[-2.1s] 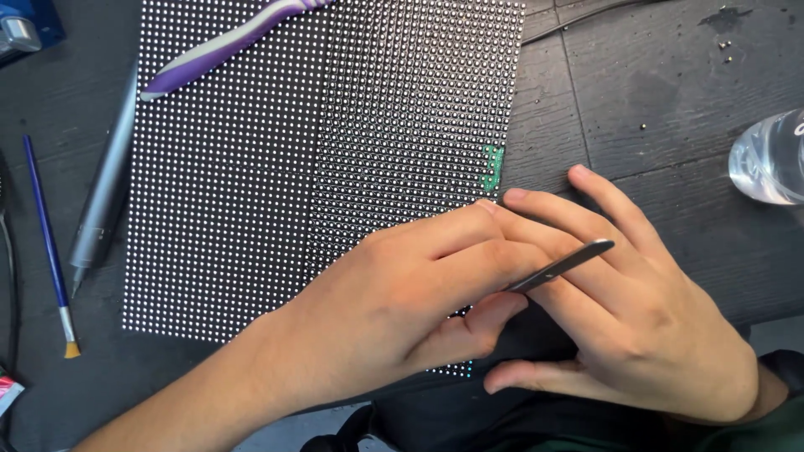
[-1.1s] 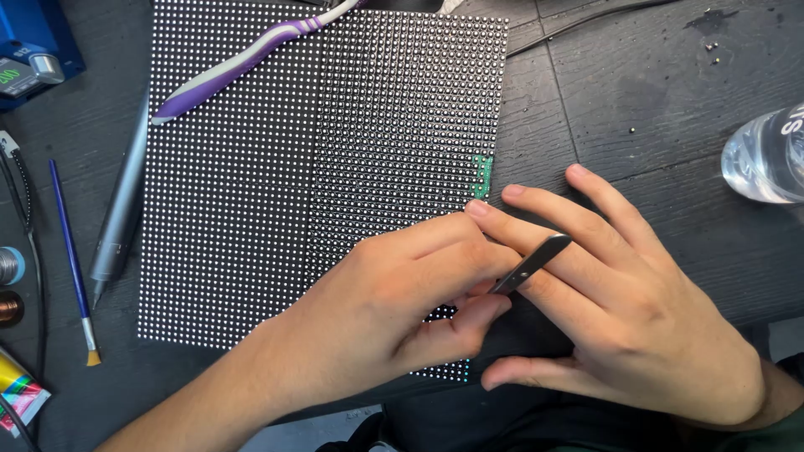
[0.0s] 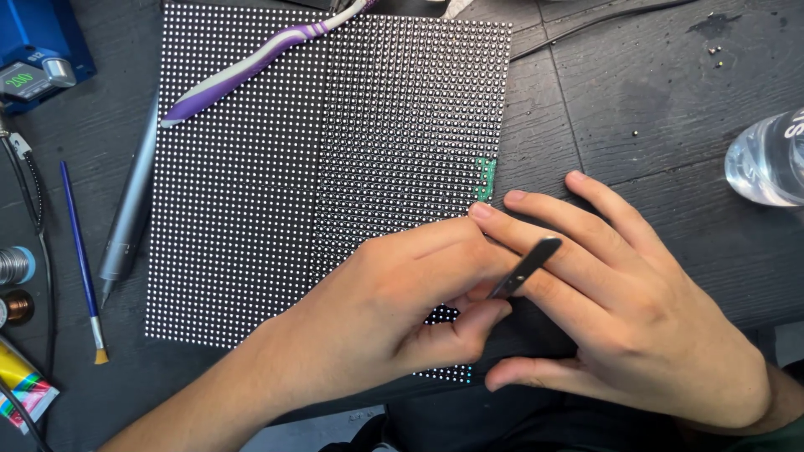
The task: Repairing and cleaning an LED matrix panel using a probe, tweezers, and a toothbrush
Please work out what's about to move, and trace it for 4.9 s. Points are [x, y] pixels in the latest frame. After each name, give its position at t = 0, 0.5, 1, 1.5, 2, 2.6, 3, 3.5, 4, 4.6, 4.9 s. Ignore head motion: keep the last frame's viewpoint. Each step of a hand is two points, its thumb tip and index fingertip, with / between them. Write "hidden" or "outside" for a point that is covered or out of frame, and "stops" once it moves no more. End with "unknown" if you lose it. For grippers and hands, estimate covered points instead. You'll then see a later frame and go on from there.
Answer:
metal tweezers: [514, 279] [508, 275] [510, 278] [504, 272] [503, 272] [505, 271] [508, 273] [508, 271] [501, 259] [484, 284] [416, 297]
left hand: [500, 304]/[528, 279] [498, 299]/[488, 298] [498, 307]/[520, 282] [496, 300]/[489, 293] [498, 299]/[496, 289] [500, 302]/[497, 291] [497, 304]/[490, 297] [497, 302]/[495, 293] [500, 293]/[508, 278] [484, 312]/[486, 299] [438, 308]/[445, 307]
right hand: [478, 381]/[501, 268] [481, 382]/[491, 259] [479, 382]/[493, 260] [480, 385]/[485, 250] [479, 382]/[485, 248] [482, 383]/[489, 251] [484, 385]/[488, 258] [484, 383]/[487, 254] [482, 383]/[493, 251] [483, 381]/[488, 256] [484, 383]/[484, 243]

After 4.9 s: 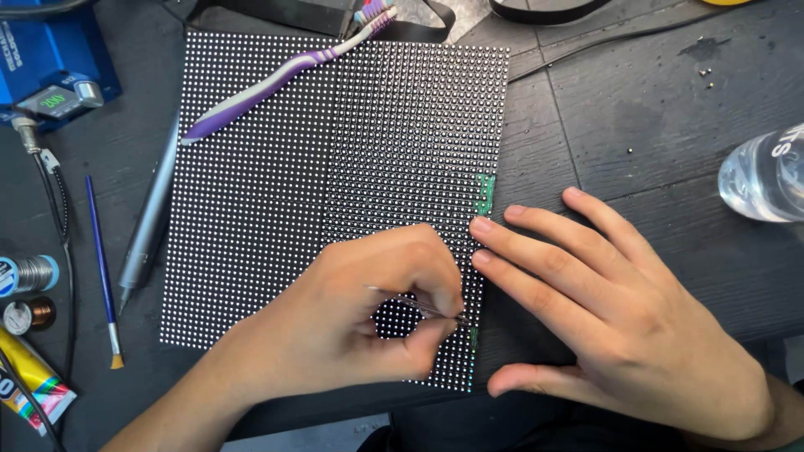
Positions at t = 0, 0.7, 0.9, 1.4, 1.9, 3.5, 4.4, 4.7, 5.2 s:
metal tweezers: [416, 305] [403, 314] [401, 314] [402, 314] [401, 315] [403, 316] [397, 312] stops
left hand: [437, 316]/[442, 315] [436, 319]/[434, 325] [440, 316]/[433, 323] [445, 321]/[436, 324] [444, 320]/[435, 323] [427, 323]/[429, 327] [423, 320]/[428, 325] [418, 322]/[426, 326] [419, 329]/[423, 332]

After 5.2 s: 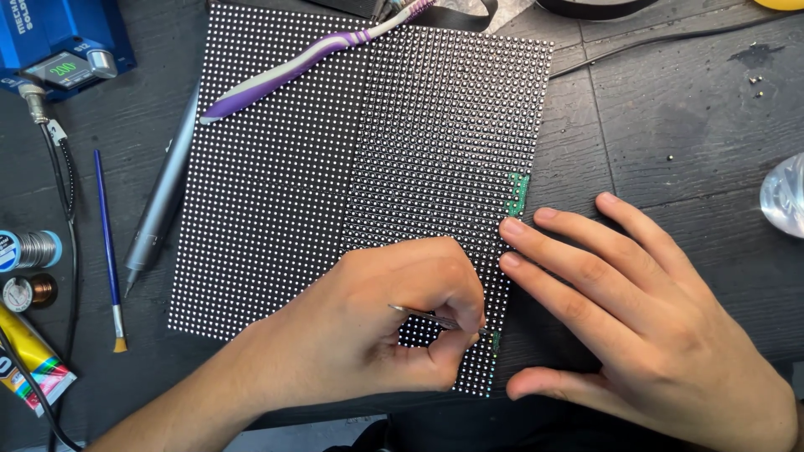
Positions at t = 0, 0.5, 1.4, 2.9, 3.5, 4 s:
metal tweezers: [432, 316] [433, 316] [433, 319] [434, 320] [436, 320] [458, 315]
left hand: [454, 333]/[464, 337] [457, 330]/[463, 333] [454, 333]/[462, 336] [461, 332]/[471, 329] [468, 333]/[478, 332] [511, 327]/[504, 334]
right hand: [502, 389]/[506, 262] [501, 390]/[506, 260] [501, 388]/[504, 259] [502, 389]/[510, 260] [511, 380]/[519, 274] [547, 329]/[550, 304]

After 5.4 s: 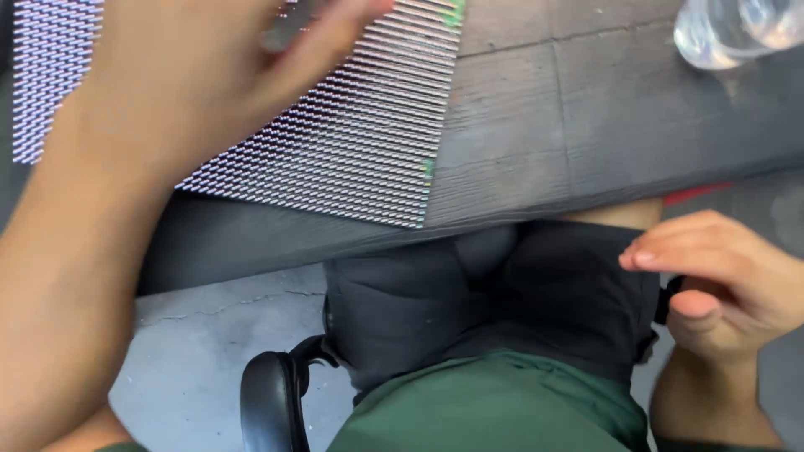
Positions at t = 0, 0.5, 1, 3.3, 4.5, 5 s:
right hand: [684, 305]/[645, 259] [601, 245]/[637, 196] [577, 240]/[636, 186] [569, 243]/[586, 217] [657, 152]/[649, 133] outside

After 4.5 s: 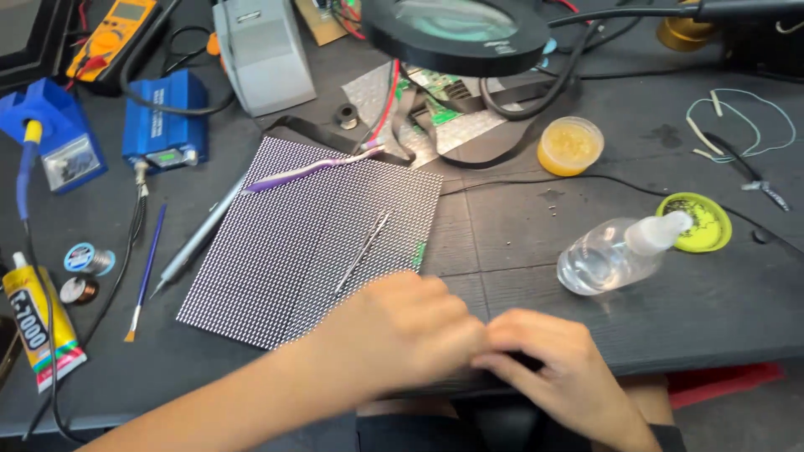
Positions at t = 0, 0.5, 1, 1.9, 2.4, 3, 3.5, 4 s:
metal tweezers: [363, 251] [372, 241] [464, 286] [452, 293] stops
left hand: [478, 332]/[450, 342] [378, 238]/[359, 242] [449, 258]/[453, 251] [437, 266]/[444, 258] [442, 266]/[446, 260] stops
right hand: [479, 364]/[476, 354] [501, 283]/[499, 281] [484, 278]/[485, 277] [476, 279]/[480, 272] stops

